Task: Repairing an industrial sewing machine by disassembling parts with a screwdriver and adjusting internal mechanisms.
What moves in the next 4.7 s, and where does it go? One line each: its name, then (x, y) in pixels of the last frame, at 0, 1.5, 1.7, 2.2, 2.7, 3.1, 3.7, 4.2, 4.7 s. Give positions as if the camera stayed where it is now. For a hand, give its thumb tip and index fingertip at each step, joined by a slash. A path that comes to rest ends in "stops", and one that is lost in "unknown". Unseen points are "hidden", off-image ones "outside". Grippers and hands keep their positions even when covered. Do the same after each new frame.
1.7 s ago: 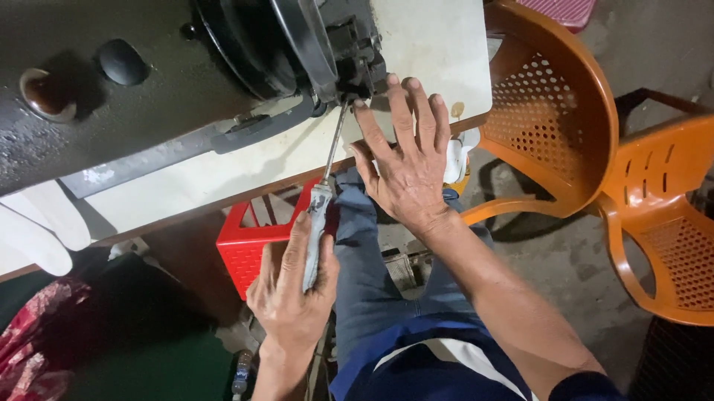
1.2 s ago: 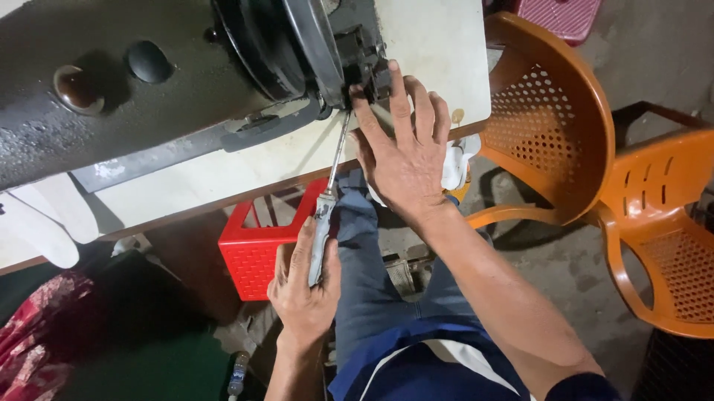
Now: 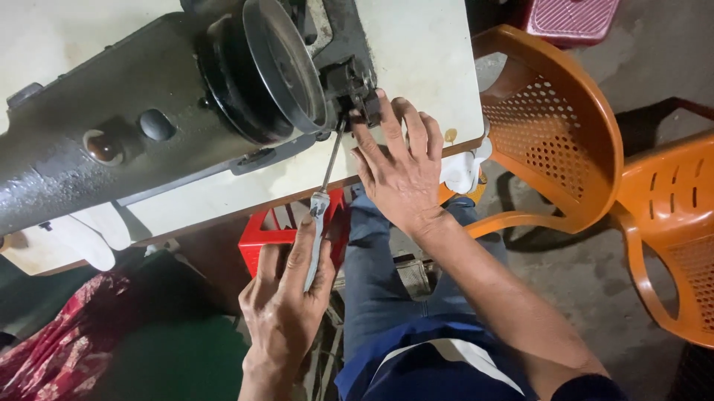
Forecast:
grey-handled screwdriver: (320, 202) (343, 155) (331, 145) (318, 164) (307, 166) (311, 172) (329, 178) stops
left hand: (325, 247)/(309, 222) (351, 171)/(339, 155) (315, 192)/(342, 156) (299, 218)/(332, 164) (337, 171)/(288, 174) (322, 197)/(287, 185) (321, 224)/(332, 206) (331, 222)/(317, 205) (329, 220)/(317, 196)
right hand: (356, 143)/(358, 123) (343, 126)/(354, 117) (344, 111)/(355, 118) (344, 102)/(354, 124) (341, 105)/(356, 124) (344, 99)/(350, 106) (342, 128)/(339, 115) (325, 63)/outside (343, 59)/outside

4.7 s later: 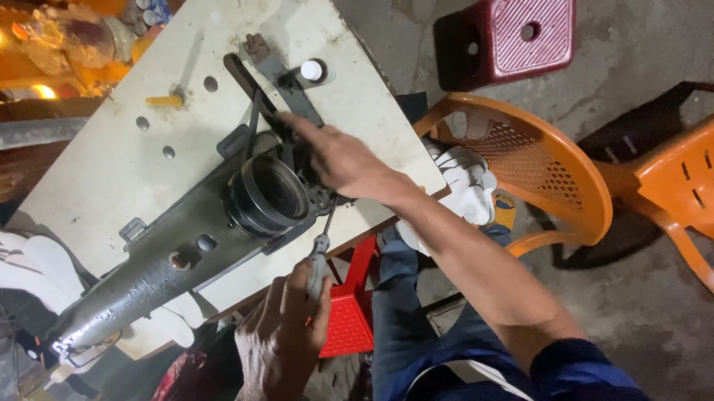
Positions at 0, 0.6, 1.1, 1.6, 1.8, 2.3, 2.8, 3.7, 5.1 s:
grey-handled screwdriver: (320, 247) (314, 259) (316, 280) (319, 272) (323, 263) (330, 260) (330, 259) (333, 284) (334, 276)
left hand: (325, 281)/(309, 266) (319, 289)/(301, 283) (323, 319)/(295, 308) (328, 310)/(305, 302) (334, 297)/(314, 290) (345, 292)/(324, 287) (345, 287)/(325, 284) (343, 325)/(319, 314) (349, 267)/(343, 265)
right hand: (322, 160)/(282, 116) (365, 207)/(361, 201) (355, 195)/(351, 200) (349, 198)/(334, 189) (351, 202)/(344, 198) (356, 200)/(338, 187) (346, 196)/(334, 181) (348, 209)/(360, 197) (348, 205)/(348, 152)

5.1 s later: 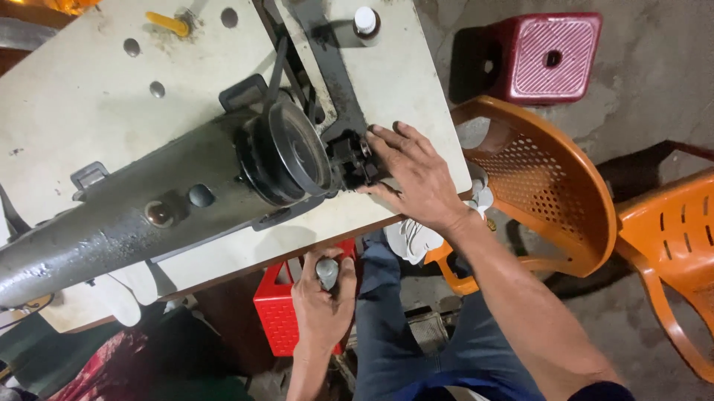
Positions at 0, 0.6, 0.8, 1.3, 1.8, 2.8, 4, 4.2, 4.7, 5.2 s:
grey-handled screwdriver: (327, 270) (298, 315) (297, 317) (315, 285) (307, 286) (317, 252) (324, 221) (339, 222) (326, 222) (310, 223)
left hand: (346, 263)/(338, 259) (292, 333)/(276, 316) (287, 368)/(272, 337) (325, 350)/(295, 314) (310, 336)/(274, 315) (323, 300)/(288, 281) (349, 224)/(324, 217) (312, 231)/(341, 234) (311, 227)/(281, 204) (331, 235)/(296, 208)
right hand: (359, 192)/(368, 134) (362, 208)/(371, 180) (359, 211)/(369, 180) (353, 210)/(359, 182) (350, 203)/(358, 179) (359, 201)/(357, 178) (348, 185)/(355, 180) (352, 177)/(354, 186) (344, 164)/(356, 171) (345, 169)/(355, 171)

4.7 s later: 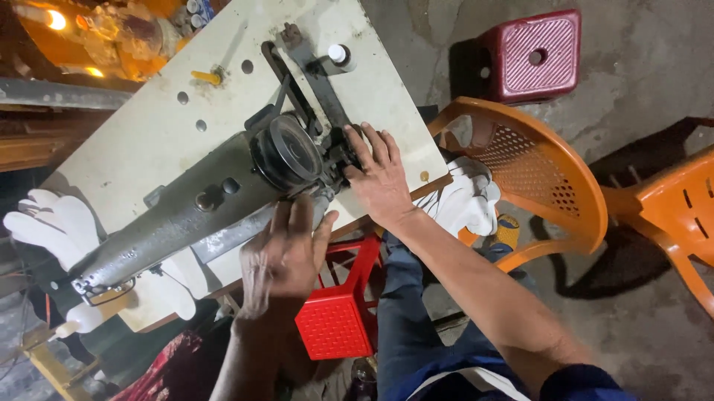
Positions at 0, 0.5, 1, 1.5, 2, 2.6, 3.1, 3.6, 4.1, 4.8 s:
grey-handled screwdriver: (320, 204) (307, 204) (312, 207) (315, 208) (319, 211) (318, 208) (318, 206) (331, 212) (330, 224) (327, 270)
left hand: (309, 209)/(285, 192) (323, 212)/(297, 195) (323, 224)/(308, 209) (327, 225)/(312, 213) (330, 229)/(306, 216) (326, 226)/(300, 201) (327, 219)/(290, 215) (343, 217)/(301, 218) (343, 247)/(316, 232) (335, 299)/(314, 290)
right hand: (341, 167)/(351, 171) (343, 170)/(351, 172) (352, 171)/(355, 172) (350, 168)/(355, 171) (346, 170)/(346, 146) (354, 182)/(350, 178) (363, 176)/(364, 171) (389, 192)/(396, 146) (385, 195)/(396, 143) (367, 186)/(363, 178)

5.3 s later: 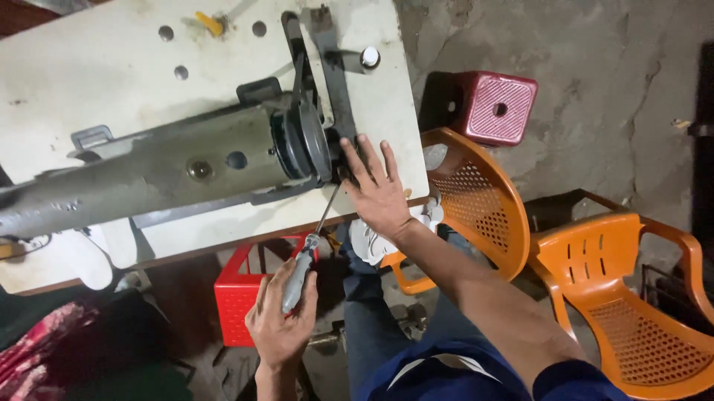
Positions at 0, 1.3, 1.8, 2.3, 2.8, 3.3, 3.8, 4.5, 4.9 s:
grey-handled screwdriver: (310, 244) (323, 239) (310, 263) (296, 283) (307, 276) (316, 232) (316, 223) (325, 211) (334, 212)
left hand: (315, 276)/(293, 264) (326, 270)/(310, 255) (317, 295)/(301, 283) (304, 317)/(285, 303) (313, 309)/(294, 296) (321, 262)/(309, 248) (318, 256)/(308, 240) (319, 252)/(322, 228) (325, 255)/(342, 230)
right hand: (351, 178)/(345, 176) (379, 196)/(374, 175) (354, 208)/(342, 176) (364, 213)/(350, 176) (369, 206)/(352, 175) (364, 211)/(348, 181) (358, 206)/(344, 176) (358, 205)/(343, 182) (351, 178)/(341, 175)

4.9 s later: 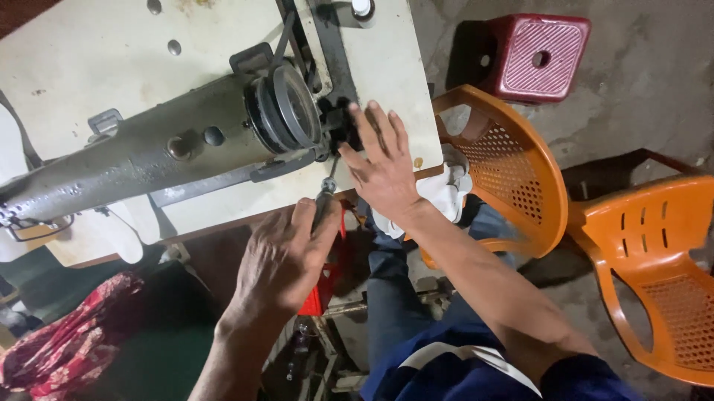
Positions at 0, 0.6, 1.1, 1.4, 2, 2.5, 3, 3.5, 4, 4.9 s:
grey-handled screwdriver: (328, 187) (326, 185) (318, 179) (315, 175) (313, 176) (317, 180) (315, 184) (304, 253) (307, 269) (306, 262)
left hand: (321, 232)/(336, 205) (312, 225)/(327, 205) (315, 215)/(313, 184) (313, 213)/(305, 177) (322, 195)/(301, 179) (332, 197)/(311, 182) (322, 207)/(302, 190) (310, 269)/(287, 252) (312, 299)/(289, 282) (318, 290)/(289, 285)
right hand: (351, 149)/(339, 146) (338, 140)/(341, 143) (338, 145)/(341, 145) (341, 143)/(345, 145) (349, 148)/(346, 147) (339, 143)/(342, 144) (343, 143)/(345, 142) (367, 194)/(364, 168) (345, 199)/(347, 153) (358, 207)/(358, 165)

